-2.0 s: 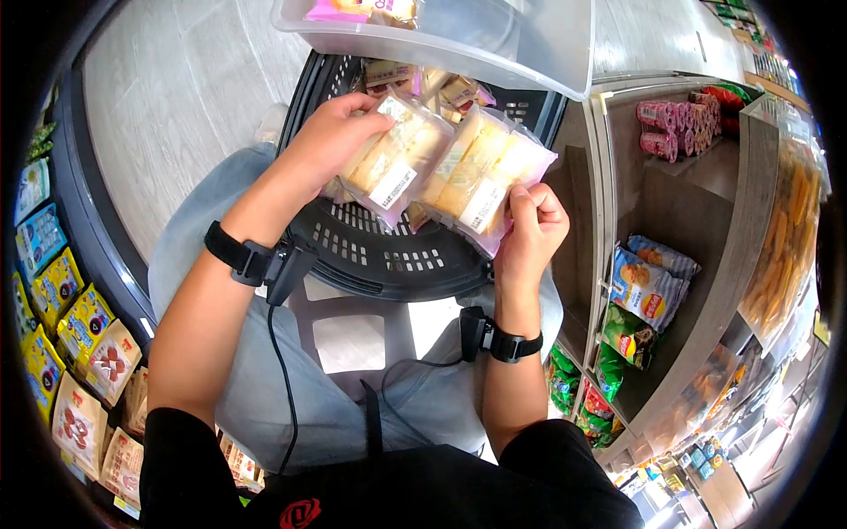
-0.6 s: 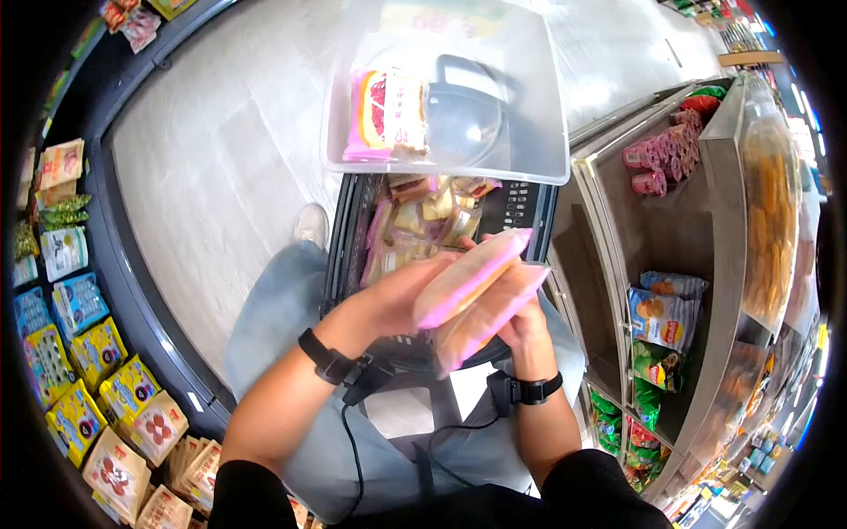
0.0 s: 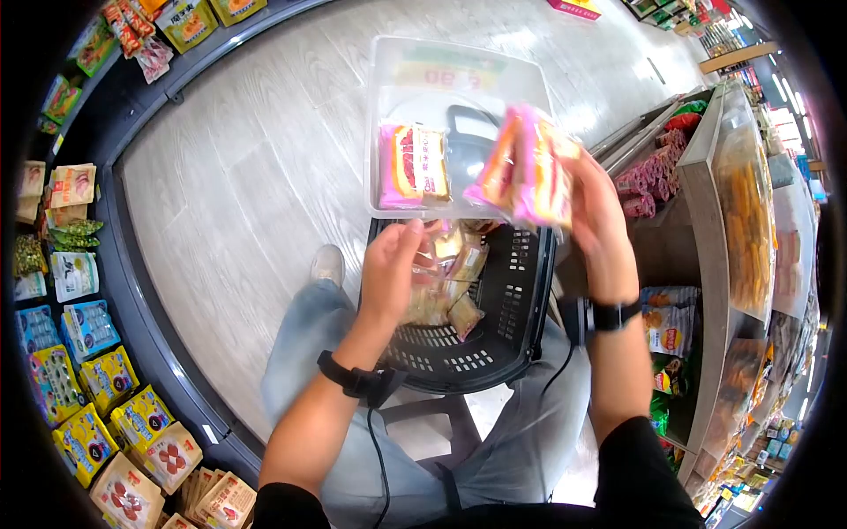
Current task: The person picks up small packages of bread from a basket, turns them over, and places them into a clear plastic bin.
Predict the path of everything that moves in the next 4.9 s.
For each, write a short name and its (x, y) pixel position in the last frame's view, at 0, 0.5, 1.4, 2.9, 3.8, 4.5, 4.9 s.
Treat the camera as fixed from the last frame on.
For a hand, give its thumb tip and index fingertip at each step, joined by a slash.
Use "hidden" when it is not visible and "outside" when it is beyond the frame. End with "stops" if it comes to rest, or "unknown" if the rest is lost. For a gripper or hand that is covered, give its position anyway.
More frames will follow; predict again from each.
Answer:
clear plastic bin: (463, 130) (461, 128) (463, 132) (462, 155) (454, 158) stops
pink-edged bread package: (500, 169) (479, 150) hidden hidden hidden hidden hidden
pink-edged bread package: (543, 167) (505, 130) (468, 171) stops
left hand: (416, 221)/(428, 239) (396, 202)/(410, 220) (396, 204)/(413, 220) (405, 201)/(424, 210) (395, 195)/(411, 202) (405, 227)/(417, 225) (409, 231)/(421, 229)
right hand: (562, 159)/(551, 141) (514, 119)/(506, 120) (457, 154)/(488, 143) (468, 266)/(472, 267) (434, 295)/(437, 291) (405, 296)/(400, 268) (407, 289)/(397, 272)

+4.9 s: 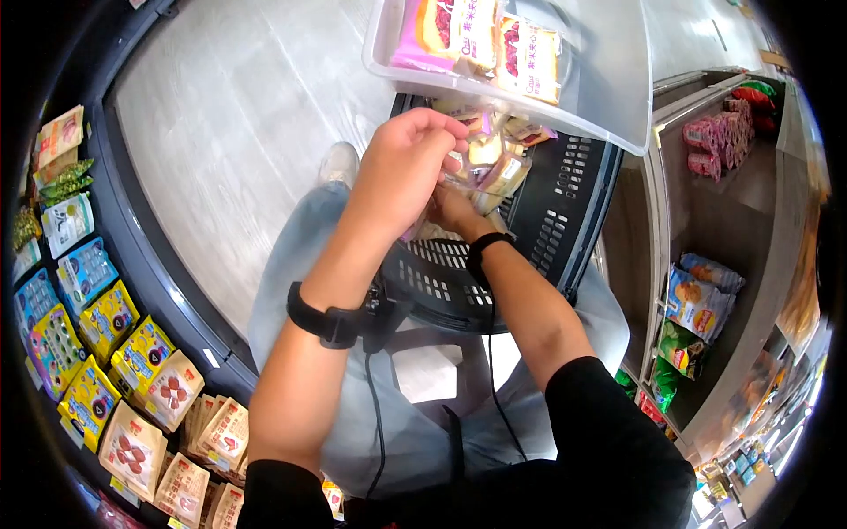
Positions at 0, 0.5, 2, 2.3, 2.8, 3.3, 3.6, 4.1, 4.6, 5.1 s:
pink-edged bread package: hidden (480, 243) (563, 203) (569, 207) (602, 208) (564, 200) (550, 199) (572, 214) (634, 223) (575, 34)
pink-edged bread package: hidden hidden (498, 203) (513, 223) (524, 216) (504, 210) (516, 226) (538, 258) (573, 233) (539, 86)
left hand: (447, 130)/(465, 129) (471, 191)/(455, 156) (538, 209)/(517, 171) (541, 224)/(525, 180) (528, 227)/(523, 186) (524, 220)/(518, 177) (530, 213)/(520, 167) (523, 196)/(539, 201) (522, 151)/(563, 197) (477, 116)/(501, 98)
right hand: (430, 200)/(420, 179) (481, 224)/(484, 197) (565, 214)/(573, 172) (568, 212)/(572, 171) (600, 198)/(597, 171) (565, 205)/(569, 169) (549, 197)/(556, 174) (571, 239)/(592, 183) (606, 238)/(632, 191) (588, 26)/(587, 35)

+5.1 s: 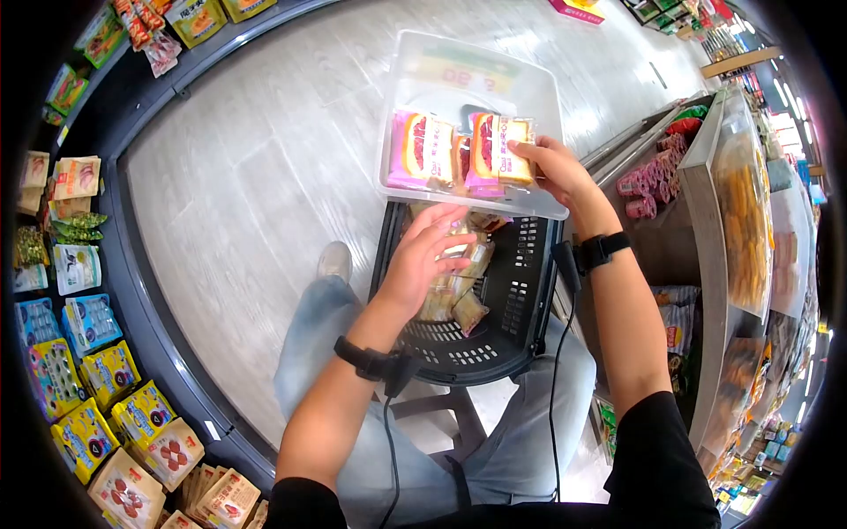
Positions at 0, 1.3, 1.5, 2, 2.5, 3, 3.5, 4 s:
pink-edged bread package: (500, 149) (483, 160) stops
pink-edged bread package: hidden hidden hidden hidden hidden (449, 226) (483, 284) (517, 285)
pink-edged bread package: hidden hidden hidden hidden hidden hidden (473, 293) (492, 279)
left hand: (442, 216)/(457, 202) (448, 221)/(461, 209) (450, 215)/(463, 201) (455, 216)/(463, 195) (454, 218)/(459, 196) (443, 241)/(445, 227) (470, 309)/(480, 246) (500, 301)/(485, 246)
right hand: (512, 137)/(516, 140) (478, 248)/(472, 250) (469, 234)/(466, 235) (446, 220)/(465, 215) (436, 211)/(450, 203) (459, 225)/(464, 225) (484, 284)/(481, 277) (530, 264)/(500, 261)

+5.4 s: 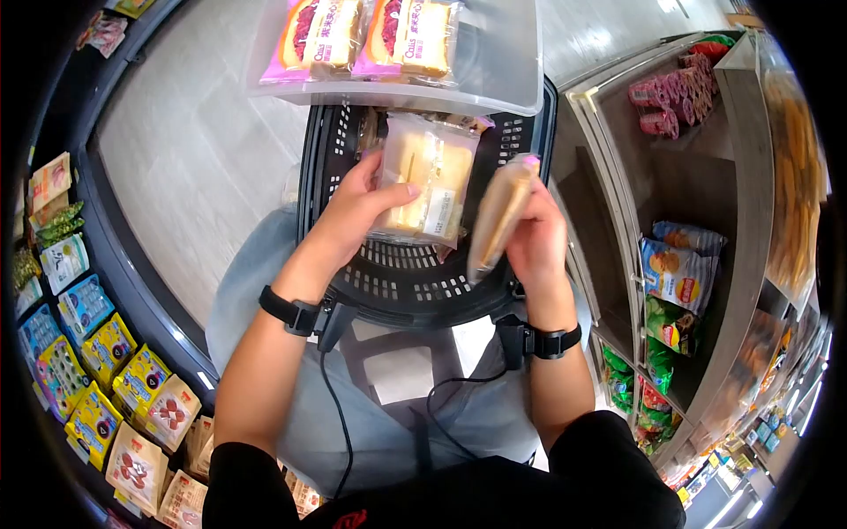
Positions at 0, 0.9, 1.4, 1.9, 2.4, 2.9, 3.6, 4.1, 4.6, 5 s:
pink-edged bread package: (502, 218) (547, 225) (502, 258) (479, 258) (457, 227) (449, 208) (426, 198) (504, 188) (501, 197) (514, 195)
pink-edged bread package: (426, 179) (428, 188) (390, 211) (377, 218) (371, 223) (375, 224) (383, 242) (461, 210) (456, 220) (470, 213)
pink-edged bread package: hidden hidden hidden hidden hidden hidden hidden (383, 190) (384, 199) (405, 198)
left hand: (416, 184)/(412, 154) (411, 189)/(419, 153) (375, 215)/(387, 168) (367, 226)/(384, 180) (371, 226)/(387, 188) (369, 224)/(384, 181) (393, 216)/(399, 177) (377, 182)/(386, 156) (373, 190)/(385, 156) (398, 206)/(409, 179)
right hand: (521, 193)/(497, 163) (555, 172)/(494, 161) (518, 213)/(457, 218) (480, 216)/(428, 227) (489, 196)/(431, 218) (485, 200)/(456, 197) (451, 207)/(443, 172) (520, 182)/(489, 157) (524, 183)/(489, 162) (540, 179)/(505, 160)

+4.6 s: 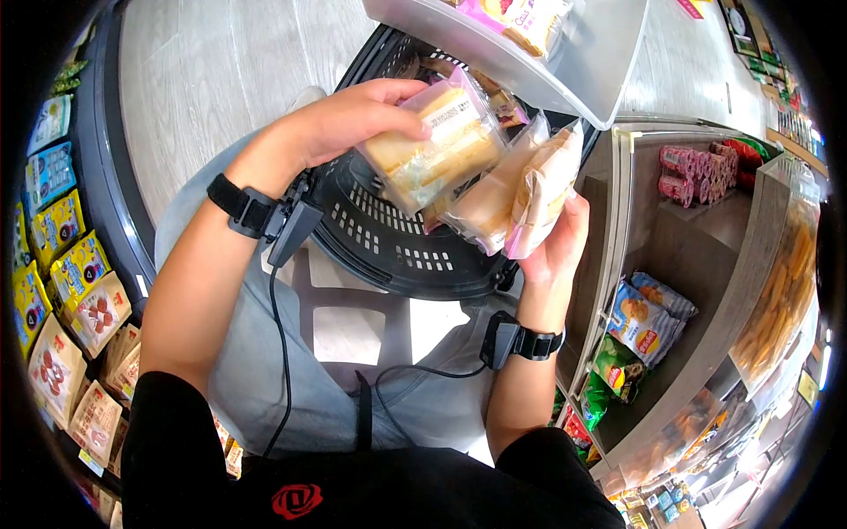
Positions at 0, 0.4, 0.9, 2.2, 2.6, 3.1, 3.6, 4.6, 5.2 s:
pink-edged bread package: (545, 189) (557, 193) (543, 195) (513, 190) (493, 188) (477, 198) (469, 180) (508, 212) (619, 171)
pink-edged bread package: (492, 193) (508, 192) (490, 206) (480, 185) hidden hidden hidden (483, 186) (584, 132)
pink-edged bread package: (431, 143) (452, 151) (461, 134) (452, 186) (451, 166) hidden hidden (454, 174) (543, 118)
left hand: (431, 127)/(447, 103) (447, 156)/(460, 135) (456, 155)/(470, 132) (469, 187)/(480, 158) (469, 191)/(474, 148) (480, 161)/(480, 136) (483, 170)/(477, 134) (464, 155)/(483, 161) (370, 10)/(366, 15)
right hand: (575, 185)/(545, 153) (588, 188)/(559, 158) (578, 193)/(549, 159) (550, 190)/(538, 147) (556, 173)/(537, 143) (538, 170)/(531, 136) (516, 181)/(550, 147) (534, 199)/(492, 165) (648, 163)/(603, 113)

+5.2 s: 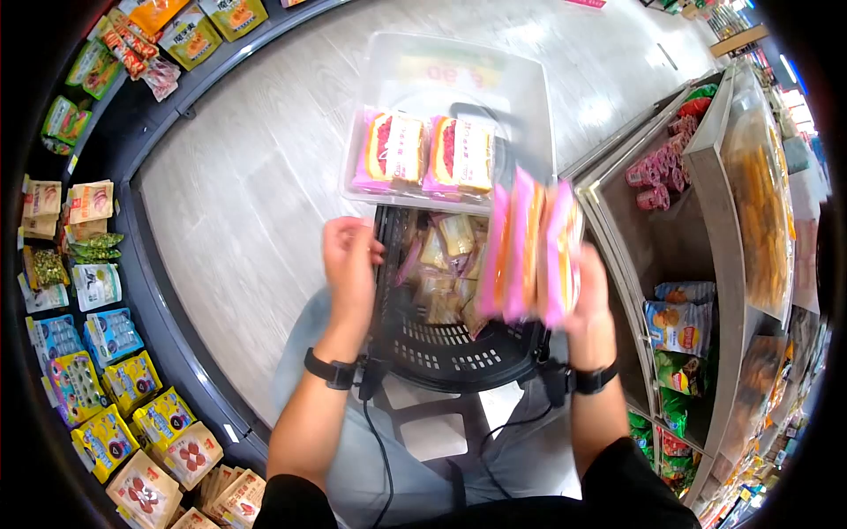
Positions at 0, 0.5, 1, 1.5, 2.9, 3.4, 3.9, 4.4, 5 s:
clear plastic bin: (453, 126) (451, 117) (445, 118) (440, 115) (435, 156) stops
pink-edged bread package: (560, 254) (436, 51) (411, 88) (390, 90) (389, 113) stops
bunch of pink-edged bread packages: hidden hidden hidden hidden (459, 238) (456, 244) (444, 256) (418, 268) (450, 284)
left hand: (372, 220)/(370, 221) (345, 177)/(340, 167) (347, 179)/(350, 167) (350, 182)/(352, 172) (355, 217)/(349, 207) (412, 259)/(408, 255) (385, 241)/(386, 238) (384, 244)/(384, 244) (412, 289)/(417, 250)
right hand: (569, 243)/(534, 222) (436, 37)/(450, 41) (405, 74)/(413, 84) (392, 63)/(401, 76) (474, 243)/(488, 228) (462, 244)/(467, 229) (448, 238)/(456, 238) (429, 279)/(421, 263) (461, 286)/(456, 265)

